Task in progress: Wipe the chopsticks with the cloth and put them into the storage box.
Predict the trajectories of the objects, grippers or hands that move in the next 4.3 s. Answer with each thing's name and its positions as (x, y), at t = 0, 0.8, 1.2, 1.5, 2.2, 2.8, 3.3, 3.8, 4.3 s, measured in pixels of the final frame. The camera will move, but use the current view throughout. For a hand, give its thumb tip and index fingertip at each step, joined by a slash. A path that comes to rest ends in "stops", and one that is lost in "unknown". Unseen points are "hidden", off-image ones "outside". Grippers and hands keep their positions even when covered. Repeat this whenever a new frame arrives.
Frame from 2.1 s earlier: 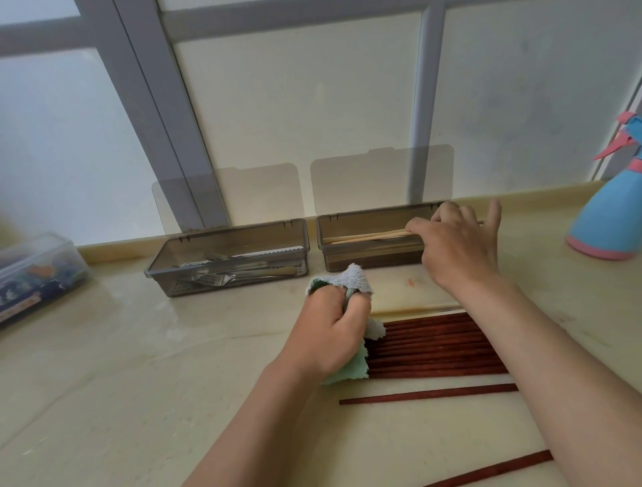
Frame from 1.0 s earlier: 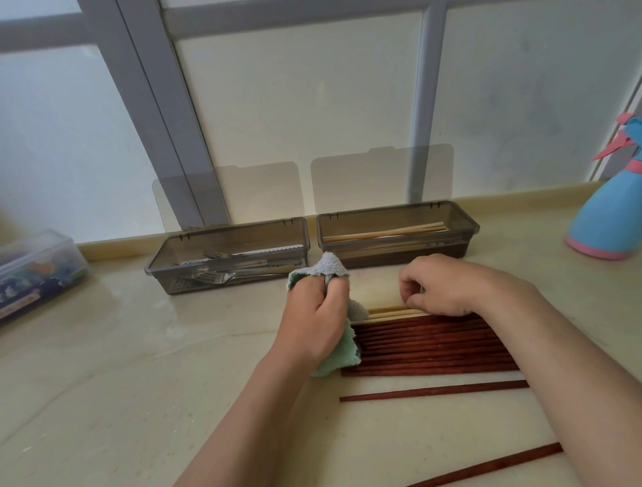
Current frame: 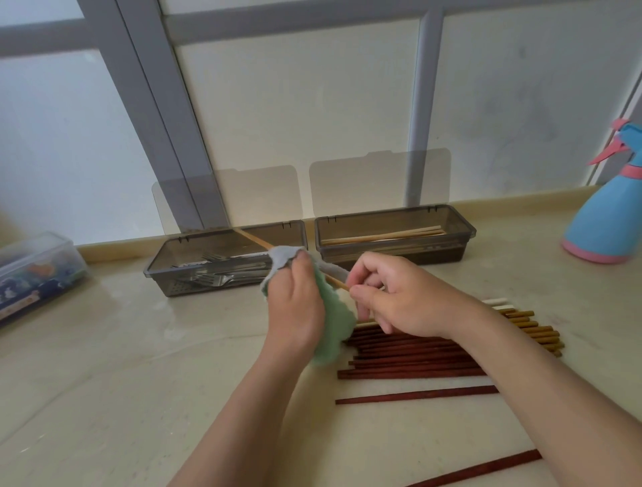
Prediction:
green and grey cloth: (323, 301) (358, 359) (328, 314) (324, 312) (318, 309) (317, 302) (329, 308) (320, 297) (325, 298)
light bamboo chopstick: (326, 277) (395, 253) (479, 161) (409, 224) hidden hidden hidden hidden hidden
light bamboo chopstick: (426, 316) (426, 316) (426, 316) (426, 316) (412, 317) (402, 271) (354, 281) (314, 269) (279, 229)
left hand: (292, 250)/(329, 276) (391, 309)/(366, 333) (331, 266)/(323, 300) (326, 263)/(321, 297) (317, 262)/(317, 294) (307, 253)/(335, 281) (321, 258)/(336, 297) (306, 253)/(322, 290) (329, 257)/(342, 304)
right hand: (352, 285)/(352, 294) (396, 239)/(388, 248) (455, 176)/(442, 181) (422, 229)/(407, 222) (403, 309)/(401, 310) (387, 262)/(387, 274) (347, 282)/(350, 293) (339, 287)/(347, 310) (342, 289)/(350, 317)

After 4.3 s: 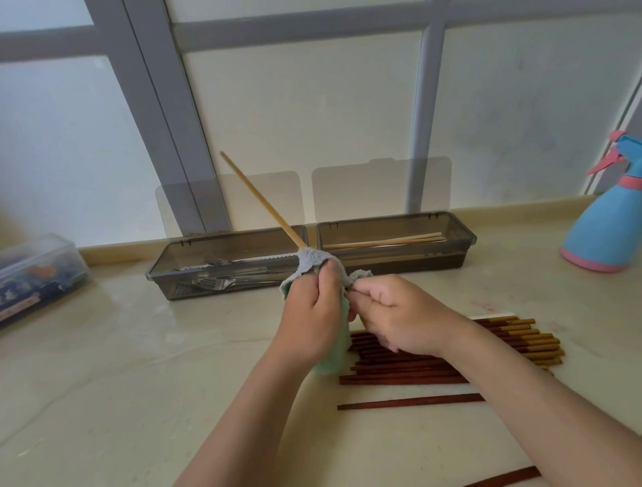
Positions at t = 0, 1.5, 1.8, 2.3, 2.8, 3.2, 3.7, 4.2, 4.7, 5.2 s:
green and grey cloth: (327, 303) (320, 308) (321, 309) (320, 311) (320, 311) (320, 310) (312, 304) (332, 311) (338, 312) (363, 363)
light bamboo chopstick: (293, 236) (411, 226) (388, 243) hidden hidden hidden hidden hidden hidden hidden
pale bamboo chopstick: hidden hidden hidden (423, 323) (426, 317) (416, 283) (383, 287) (344, 288) (310, 269) (391, 263)
left hand: (332, 263)/(344, 310) (336, 272)/(326, 309) (337, 272)/(324, 309) (332, 269)/(323, 309) (329, 267)/(317, 307) (325, 267)/(316, 306) (291, 253)/(304, 285) (321, 265)/(338, 298) (319, 263)/(334, 296) (393, 313)/(382, 347)
right hand: (344, 295)/(352, 322) (418, 223)/(411, 220) (413, 257)/(405, 252) (406, 308)/(405, 309) (402, 309)/(406, 315) (412, 284)/(414, 288) (373, 282)/(376, 286) (337, 287)/(342, 291) (342, 289)/(352, 306) (389, 256)/(382, 266)

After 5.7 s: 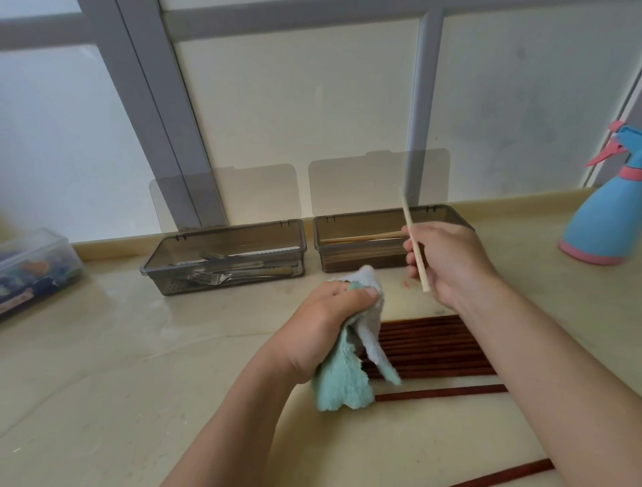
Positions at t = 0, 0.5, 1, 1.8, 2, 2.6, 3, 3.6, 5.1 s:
green and grey cloth: (351, 343) (329, 319) (326, 316) (312, 307) (309, 305) (313, 300) (297, 292) (313, 296) (320, 310)
pale bamboo chopstick: (414, 241) (409, 214) (387, 235) hidden hidden hidden hidden hidden hidden
light bamboo chopstick: (420, 318) (420, 318) (420, 318) (421, 315) (422, 305) (381, 291) (332, 277) (310, 267) (412, 207)
left hand: (371, 291)/(361, 320) (334, 262)/(328, 288) (328, 263)/(324, 287) (308, 256)/(307, 279) (303, 251)/(324, 278) (304, 252)/(326, 280) (274, 245)/(305, 264) (304, 248)/(337, 272) (327, 263)/(329, 286)
right hand: (410, 228)/(402, 227) (417, 213)/(408, 215) (416, 253)/(406, 248) (405, 309)/(403, 315) (398, 288)/(402, 296) (354, 278)/(356, 287) (356, 282)/(351, 296) (358, 290)/(363, 316) (411, 208)/(401, 207)

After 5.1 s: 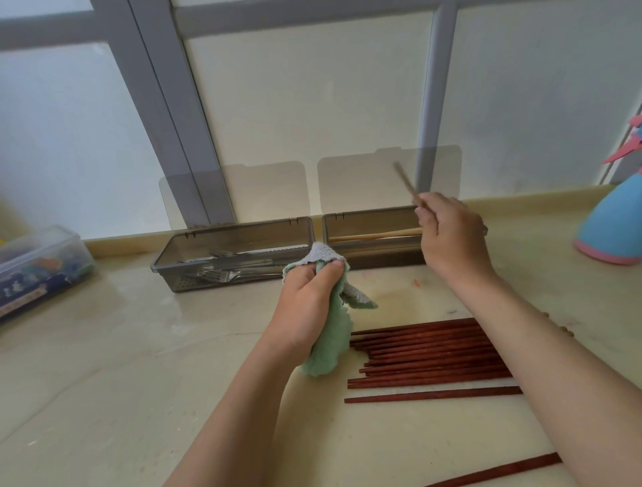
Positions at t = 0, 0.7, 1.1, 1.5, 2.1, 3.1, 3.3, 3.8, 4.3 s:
green and grey cloth: (331, 309) (329, 309) (323, 307) (321, 307) (340, 306) (344, 310) (352, 335) (365, 357) (355, 347)
gold-ended red chopstick: (441, 322) (441, 322) (441, 326) (438, 291) (369, 286) (317, 233) (371, 259) (424, 245) (437, 210)
left hand: (338, 262)/(339, 286) (336, 262)/(336, 289) (326, 258)/(333, 285) (321, 256)/(331, 284) (328, 251)/(349, 285) (347, 264)/(351, 299) (378, 293)/(366, 330) (398, 320)/(366, 340) (384, 305)/(352, 324)
right hand: (422, 207)/(412, 206) (425, 258)/(420, 261) (415, 323)/(414, 324) (413, 277)/(412, 285) (359, 281)/(356, 290) (359, 305)/(374, 316) (380, 261)/(382, 277) (423, 236)/(415, 240) (435, 210)/(434, 210)

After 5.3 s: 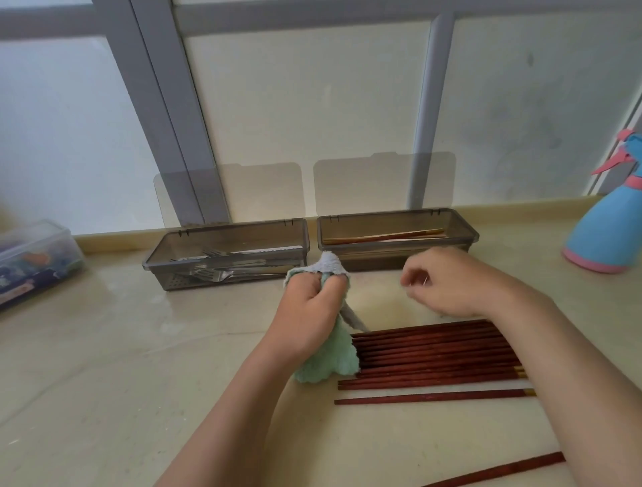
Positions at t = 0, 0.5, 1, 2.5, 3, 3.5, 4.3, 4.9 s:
green and grey cloth: (331, 323) (319, 313) (325, 307) (343, 338) (356, 362) (340, 338) stops
gold-ended red chopstick: (436, 325) (426, 318) (383, 292) (356, 274) (393, 271) (499, 192) (421, 268) (437, 301)
left hand: (339, 276)/(322, 304) (321, 266)/(308, 299) (321, 256)/(337, 286) (367, 296)/(362, 330) (385, 331)/(356, 345) (362, 299)/(335, 323) (362, 301)/(337, 326) (360, 301)/(342, 324)
right hand: (406, 289)/(397, 289) (394, 312)/(391, 317) (366, 284)/(361, 290) (371, 261)/(368, 278) (396, 259)/(388, 263) (462, 200)/(465, 197) (416, 249)/(418, 247) (437, 290)/(424, 294)

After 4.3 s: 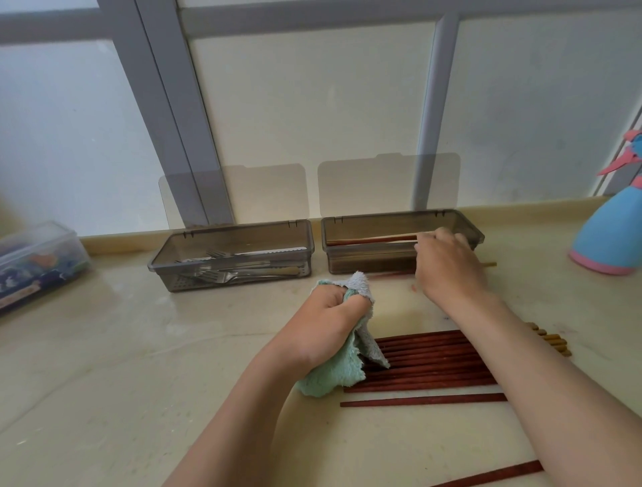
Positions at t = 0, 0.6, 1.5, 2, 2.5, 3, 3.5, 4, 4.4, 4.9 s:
green and grey cloth: (343, 339) (344, 339) (322, 301) (331, 306) (359, 349) (356, 347) (350, 346) (339, 332) (322, 312) (331, 307)
gold-ended red chopstick: (426, 270) (442, 303) (360, 296) (312, 263) (385, 270) (456, 201) (389, 241) stops
gold-ended red chopstick: hidden hidden hidden hidden hidden (445, 333) (445, 333) (445, 333) (441, 333) (409, 278)
left hand: (367, 303)/(343, 328) (366, 303)/(348, 326) (311, 251)/(335, 282) (328, 259)/(348, 291) (392, 315)/(371, 344) (383, 312)/(355, 336) (379, 311)/(354, 332) (358, 286)/(345, 324) (324, 264)/(345, 300) (332, 258)/(339, 293)
right hand: (421, 251)/(423, 248) (442, 292)/(429, 296) (353, 292)/(354, 299) (344, 299)/(345, 314) (382, 257)/(376, 268) (445, 209)/(436, 206) (414, 246)/(416, 231) (415, 270)/(411, 278) (402, 327)/(400, 332) (383, 272)/(376, 276)

